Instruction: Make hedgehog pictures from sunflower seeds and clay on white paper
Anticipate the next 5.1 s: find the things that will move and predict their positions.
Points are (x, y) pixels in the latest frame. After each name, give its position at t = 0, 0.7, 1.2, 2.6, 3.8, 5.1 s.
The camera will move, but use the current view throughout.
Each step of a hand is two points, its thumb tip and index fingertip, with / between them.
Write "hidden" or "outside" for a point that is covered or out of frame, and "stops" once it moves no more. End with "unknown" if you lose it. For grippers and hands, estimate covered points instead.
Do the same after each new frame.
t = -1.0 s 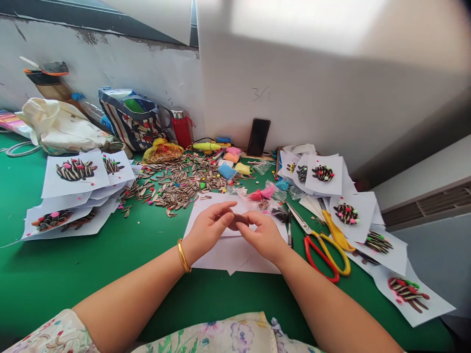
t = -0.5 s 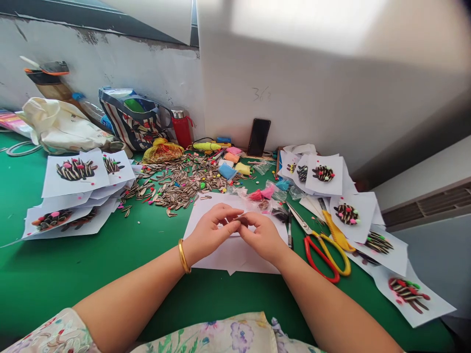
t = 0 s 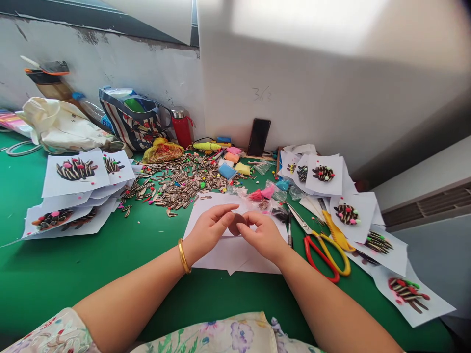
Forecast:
right hand: (239, 225)/(237, 232) (238, 224)/(235, 227) (237, 226)/(235, 229) (244, 218)/(238, 208) (237, 221)/(238, 219) (240, 220)/(236, 223)

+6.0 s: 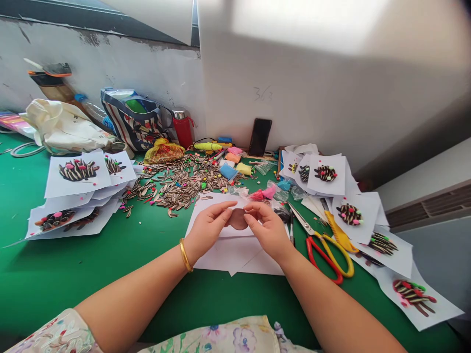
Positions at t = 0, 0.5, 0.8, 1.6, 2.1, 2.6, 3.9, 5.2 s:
left hand: (234, 211)/(239, 206) (237, 215)/(239, 211) (236, 215)/(240, 208) (237, 216)/(234, 216) (237, 213)/(232, 216) (241, 219)/(239, 226) (240, 217)/(242, 216) (240, 218)/(239, 222)
right hand: (246, 217)/(243, 210) (247, 216)/(240, 210) (246, 217)/(241, 209) (240, 218)/(238, 213) (241, 219)/(237, 208) (243, 226)/(233, 213) (241, 228)/(239, 208) (244, 225)/(236, 215)

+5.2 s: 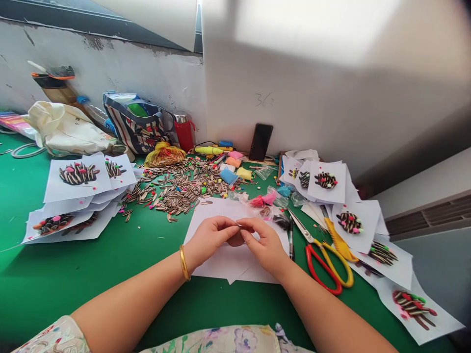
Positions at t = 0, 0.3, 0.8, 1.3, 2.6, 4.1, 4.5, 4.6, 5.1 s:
right hand: (244, 233)/(236, 223) (244, 231)/(237, 223) (245, 231)/(236, 219) (245, 232)/(237, 216) (241, 233)/(239, 235) (239, 234)/(238, 232) (240, 235)/(239, 235) stops

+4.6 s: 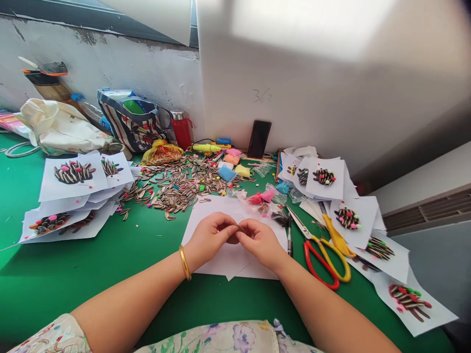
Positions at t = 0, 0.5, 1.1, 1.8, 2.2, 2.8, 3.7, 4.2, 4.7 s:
brown clay disc: (235, 233) (233, 232) (234, 232) (236, 233) (235, 230) (234, 229) (235, 227) (239, 223) (233, 220)
left hand: (237, 226)/(237, 227) (234, 223)/(237, 221) (237, 225)/(234, 227) (238, 223)/(238, 229) (240, 229)/(237, 222) (238, 226)/(236, 224) (237, 225)/(233, 216) (233, 217)/(231, 209) (219, 209)/(222, 206)
right hand: (238, 233)/(237, 234) (238, 232)/(234, 233) (235, 234)/(235, 236) (241, 232)/(240, 236) (241, 227)/(240, 232) (239, 231)/(237, 235) (235, 233)/(234, 230) (247, 220)/(245, 219) (240, 221)/(237, 218)

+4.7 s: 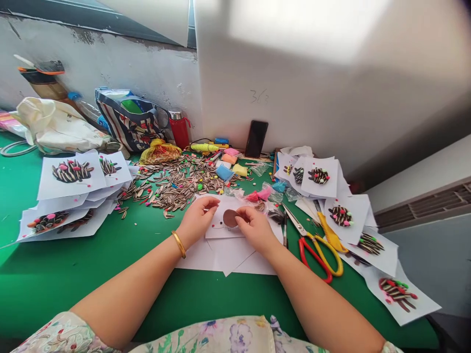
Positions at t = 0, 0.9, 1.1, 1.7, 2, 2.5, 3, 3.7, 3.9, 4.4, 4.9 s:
left hand: (217, 207)/(219, 204) (231, 227)/(232, 210) (231, 227)/(232, 212) (232, 226)/(233, 211) (234, 225)/(235, 214) (232, 226)/(232, 215) (233, 227)/(233, 213) (228, 225)/(231, 215) (228, 224)/(229, 215) (229, 228)/(232, 214) (228, 228)/(230, 209)
right hand: (237, 219)/(234, 216) (240, 219)/(236, 211) (244, 218)/(238, 211) (247, 221)/(237, 212) (246, 224)/(236, 219) (246, 227)/(236, 215) (245, 227)/(235, 212) (240, 223)/(232, 211) (237, 225)/(230, 212) (249, 225)/(237, 214) (237, 227)/(241, 213)

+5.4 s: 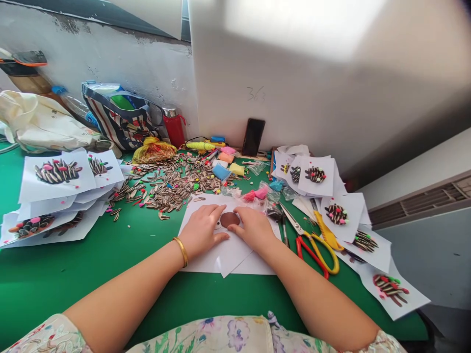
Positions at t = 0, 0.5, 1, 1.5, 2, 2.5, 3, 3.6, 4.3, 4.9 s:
left hand: (226, 235)/(228, 208) (226, 235)/(228, 208) (226, 235)/(227, 208) (226, 235)/(227, 208) (226, 236)/(227, 208) (227, 235)/(227, 209) (227, 235)/(227, 209) (226, 236)/(230, 212) (227, 236)/(236, 217) (226, 236)/(234, 216)
right hand: (231, 227)/(234, 214) (231, 222)/(231, 210) (239, 232)/(228, 227) (234, 235)/(224, 230) (234, 233)/(222, 227) (234, 232)/(222, 227) (242, 228)/(228, 222) (247, 231)/(234, 225) (250, 229)/(238, 223) (248, 225)/(236, 216)

